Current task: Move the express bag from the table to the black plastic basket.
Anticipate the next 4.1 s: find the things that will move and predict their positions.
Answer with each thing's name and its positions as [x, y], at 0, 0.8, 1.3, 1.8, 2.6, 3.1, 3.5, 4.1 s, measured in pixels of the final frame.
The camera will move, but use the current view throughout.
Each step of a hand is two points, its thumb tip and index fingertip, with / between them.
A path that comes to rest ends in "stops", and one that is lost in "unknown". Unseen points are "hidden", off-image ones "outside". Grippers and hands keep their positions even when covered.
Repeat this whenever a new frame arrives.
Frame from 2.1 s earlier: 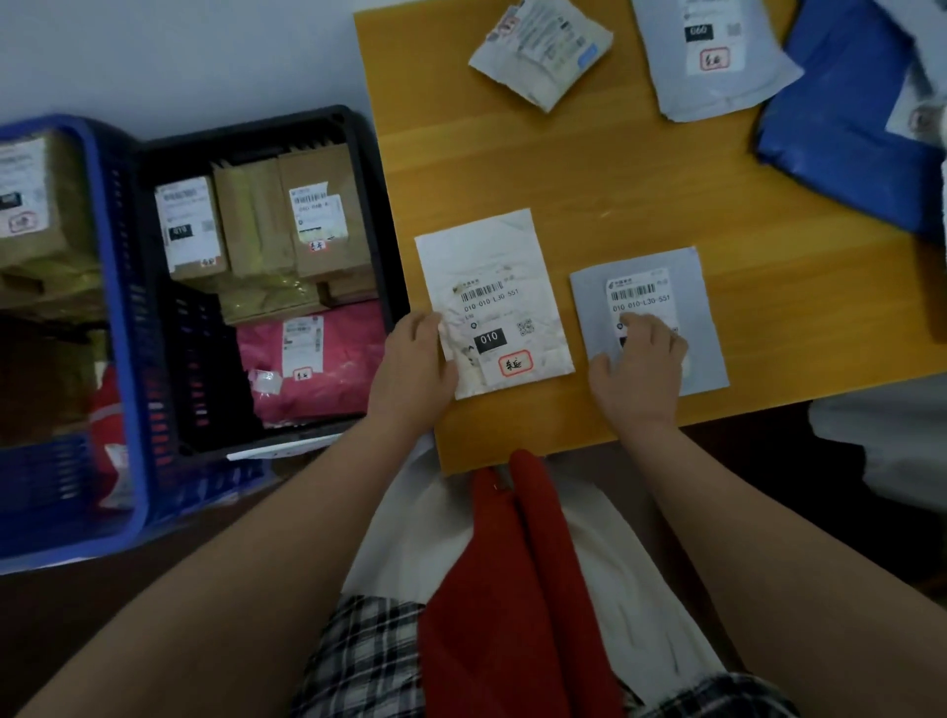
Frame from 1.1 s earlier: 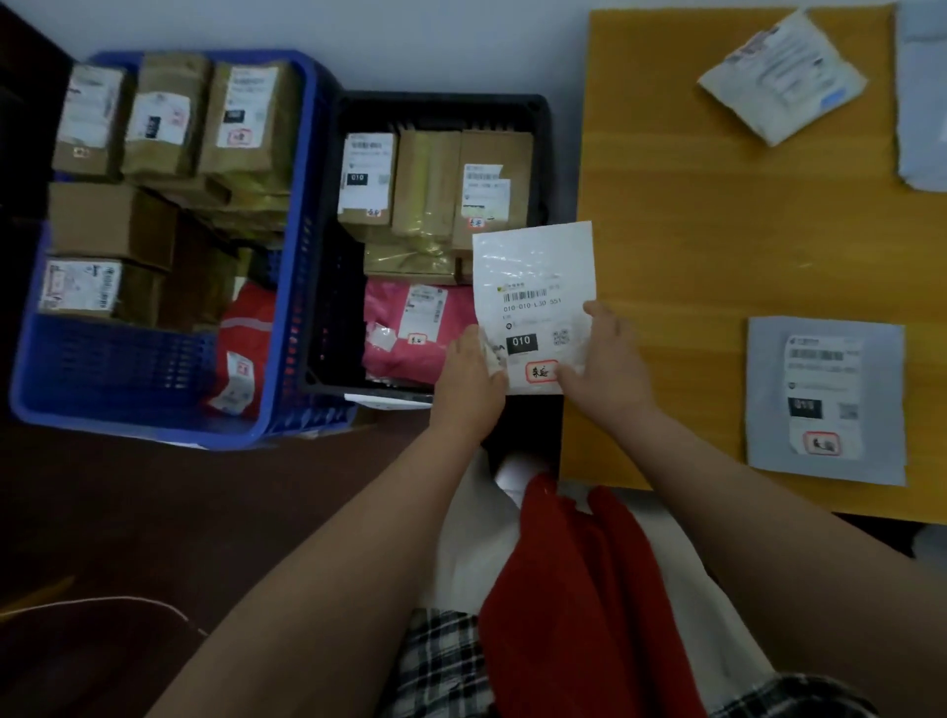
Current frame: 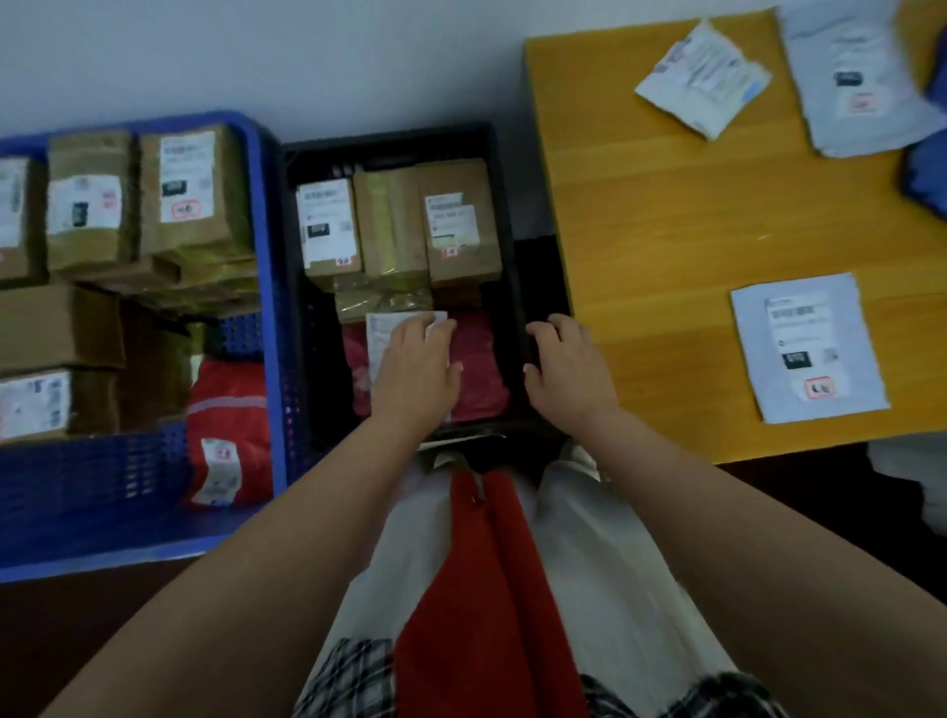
small gray express bag labeled 010: [808, 348] [808, 348] [754, 347] [591, 347] [392, 385] [369, 382] stops
left hand: [455, 363]/[446, 320] [773, 400]/[749, 349] [774, 393]/[740, 346] [586, 397]/[574, 360] [384, 418]/[359, 371] [547, 311]/[539, 261] [697, 214]/[693, 167] [732, 147]/[739, 78]
right hand: [527, 360]/[533, 320] [891, 414]/[932, 377] [812, 394]/[821, 354] [660, 382]/[654, 345] [465, 398]/[452, 375] [595, 309]/[592, 273] [747, 223]/[753, 189] [768, 167]/[807, 122]

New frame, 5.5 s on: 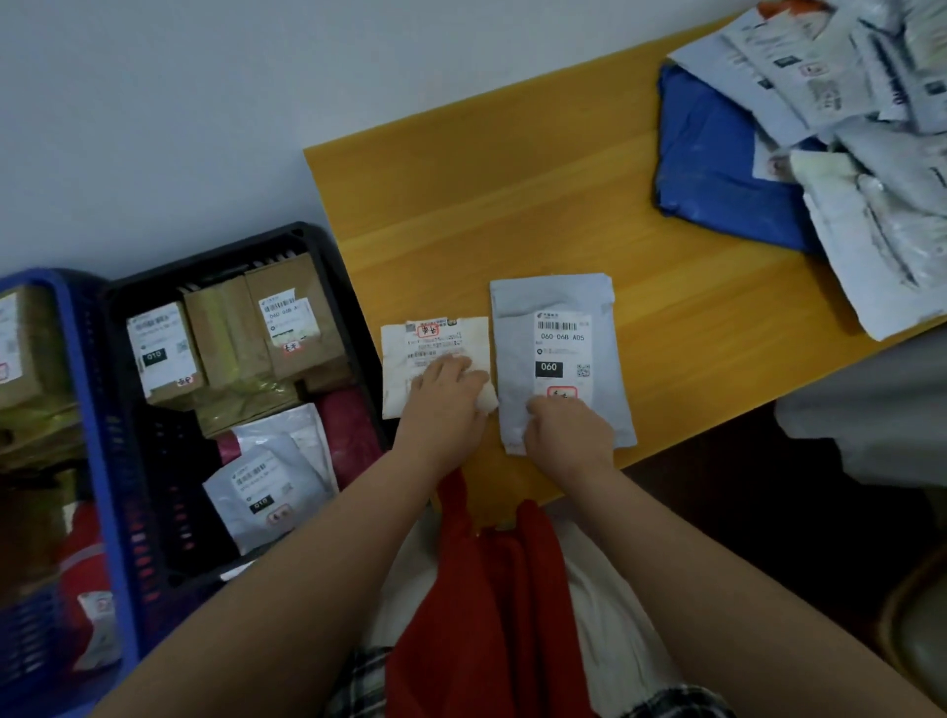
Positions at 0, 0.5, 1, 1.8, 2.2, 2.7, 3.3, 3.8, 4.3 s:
larger gray express bag labeled 060: [559, 361] [556, 362] [552, 356] [371, 298] [297, 470] [323, 428] stops
small white express bag with blue mark: [435, 364] [437, 365] [437, 365] [437, 365] [437, 365] [437, 365] [446, 351] [455, 352] [378, 384]
left hand: [478, 403]/[484, 367] [522, 438]/[510, 396] [522, 436]/[514, 390] [319, 341]/[314, 334] [250, 496]/[222, 450] [274, 497]/[263, 465] [357, 382]/[355, 371] [422, 354]/[395, 345] [370, 355]/[380, 316]
right hand: [537, 414]/[533, 411] [604, 399]/[634, 367] [588, 370]/[620, 352] [407, 299]/[413, 305] [311, 471]/[317, 433] [334, 468]/[344, 431] [399, 400]/[383, 388] [481, 361]/[513, 319] [404, 334]/[412, 295]

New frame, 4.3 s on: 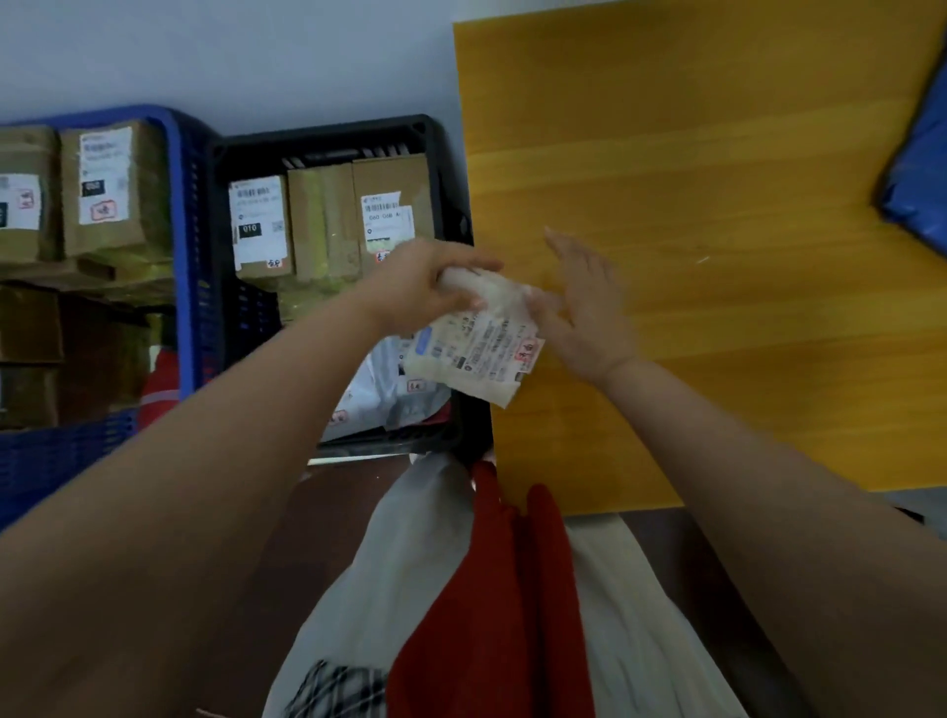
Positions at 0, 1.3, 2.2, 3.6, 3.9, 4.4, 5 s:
small white express bag with blue mark: [476, 338] [330, 420] [92, 454] outside hidden hidden hidden
left hand: [477, 303]/[499, 260] [318, 436]/[297, 402] [116, 470]/[93, 424] [135, 422]/[148, 375] [458, 482]/[488, 427] outside outside
right hand: [522, 290]/[540, 243] [355, 413]/[386, 381] [162, 445]/[188, 389] [185, 433]/[215, 393] [518, 501]/[568, 446] outside outside

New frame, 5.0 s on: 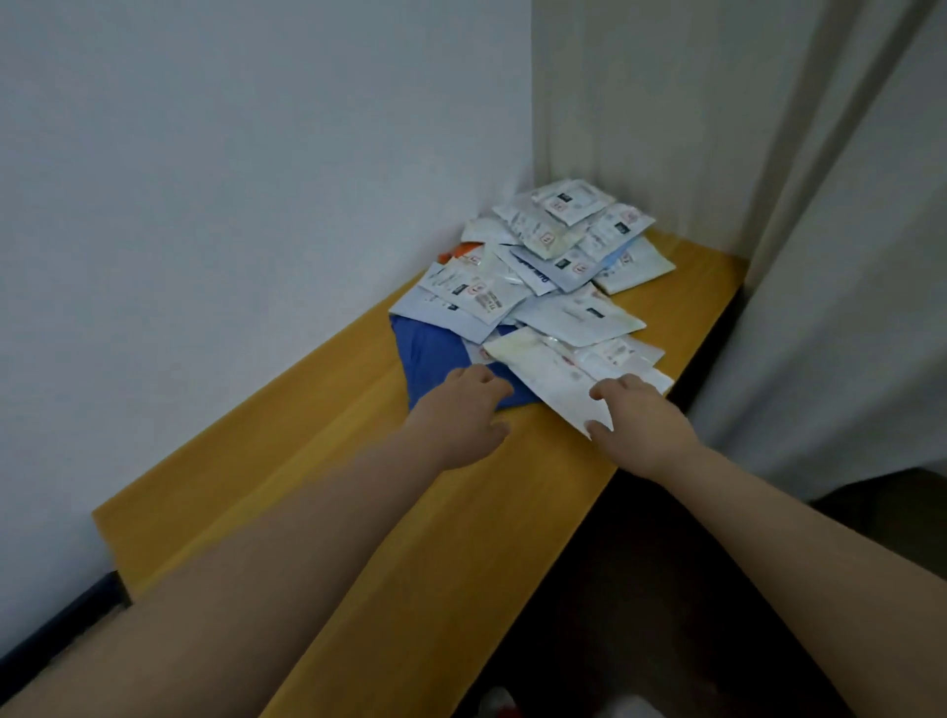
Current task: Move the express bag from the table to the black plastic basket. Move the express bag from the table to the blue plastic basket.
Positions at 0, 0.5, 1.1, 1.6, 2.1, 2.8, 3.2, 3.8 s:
white express bag marked 010 and 6009: [579, 315] [579, 315] [573, 323] [475, 390] [417, 489] [422, 417] [417, 440] [251, 653]
small glossy white express bag with red stamp: [621, 360] [621, 360] [601, 378] [483, 454] [434, 485] [351, 539] stops
large white express bag labeled 060: [565, 379] [565, 379] [579, 397] [433, 452] [321, 517] stops
left hand: [511, 419]/[511, 380] [584, 356]/[570, 314] [592, 382]/[558, 339] [465, 454]/[436, 417] [350, 486]/[361, 457] [395, 443]/[358, 437] [387, 479]/[342, 474] [236, 699]/[164, 689]
right hand: [583, 415]/[591, 385] [610, 359]/[611, 331] [593, 374]/[576, 333] [487, 460]/[467, 415] [452, 470]/[447, 441] [447, 401]/[448, 398] [434, 419]/[448, 424] [302, 597]/[317, 567]

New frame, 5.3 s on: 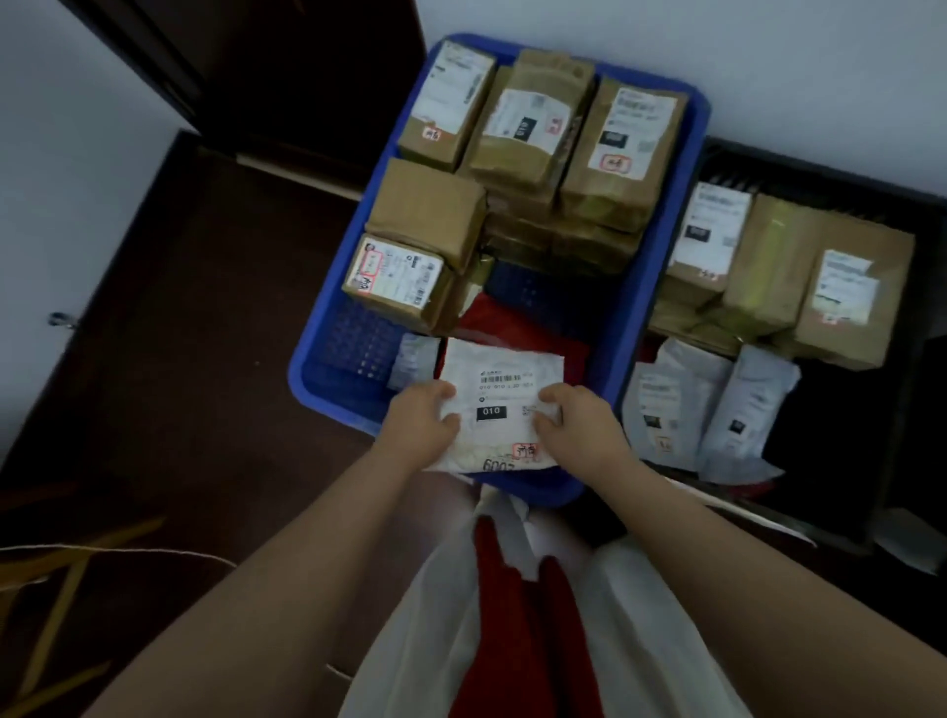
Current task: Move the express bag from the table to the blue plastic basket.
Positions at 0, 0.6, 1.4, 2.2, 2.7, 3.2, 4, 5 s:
white express bag marked 010 and 6009: [497, 406] [416, 382] [412, 365] [417, 360] stops
left hand: [456, 415]/[448, 388] [366, 369]/[374, 358] [439, 380]/[440, 358] [884, 447]/[900, 423] outside outside outside outside
right hand: [535, 414]/[540, 395] [429, 402]/[432, 380] [473, 404]/[481, 378] [890, 484]/[916, 452] outside outside outside outside

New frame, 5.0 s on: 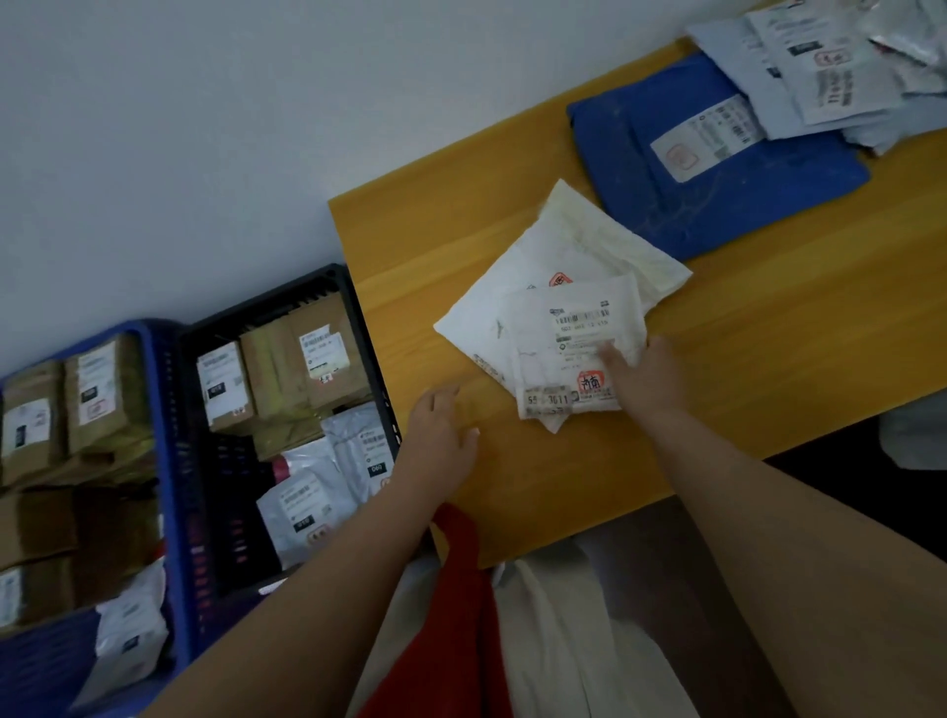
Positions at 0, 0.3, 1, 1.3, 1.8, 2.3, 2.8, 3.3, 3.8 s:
small glossy white express bag with red stamp: [577, 345] [505, 367] [285, 508] [191, 569] [150, 623] [156, 593] stops
large white express bag labeled 060: [550, 289] [550, 289] [550, 289] [550, 289] [550, 289] [550, 289] [559, 296] [531, 337] [505, 385]
left hand: [475, 422]/[454, 379] [441, 406]/[425, 376] [191, 569]/[194, 543] [97, 644]/[87, 603] [51, 682]/[48, 641] [173, 558]/[183, 515] [429, 449]/[434, 407] [476, 404]/[478, 366] [437, 388]/[464, 338]
right hand: [600, 340]/[626, 347] [550, 331]/[555, 352] [261, 519]/[281, 483] [143, 617]/[165, 552] [99, 648]/[128, 593] [229, 552]/[251, 511] [511, 419]/[530, 381] [494, 405]/[510, 382] [542, 375]/[553, 354]

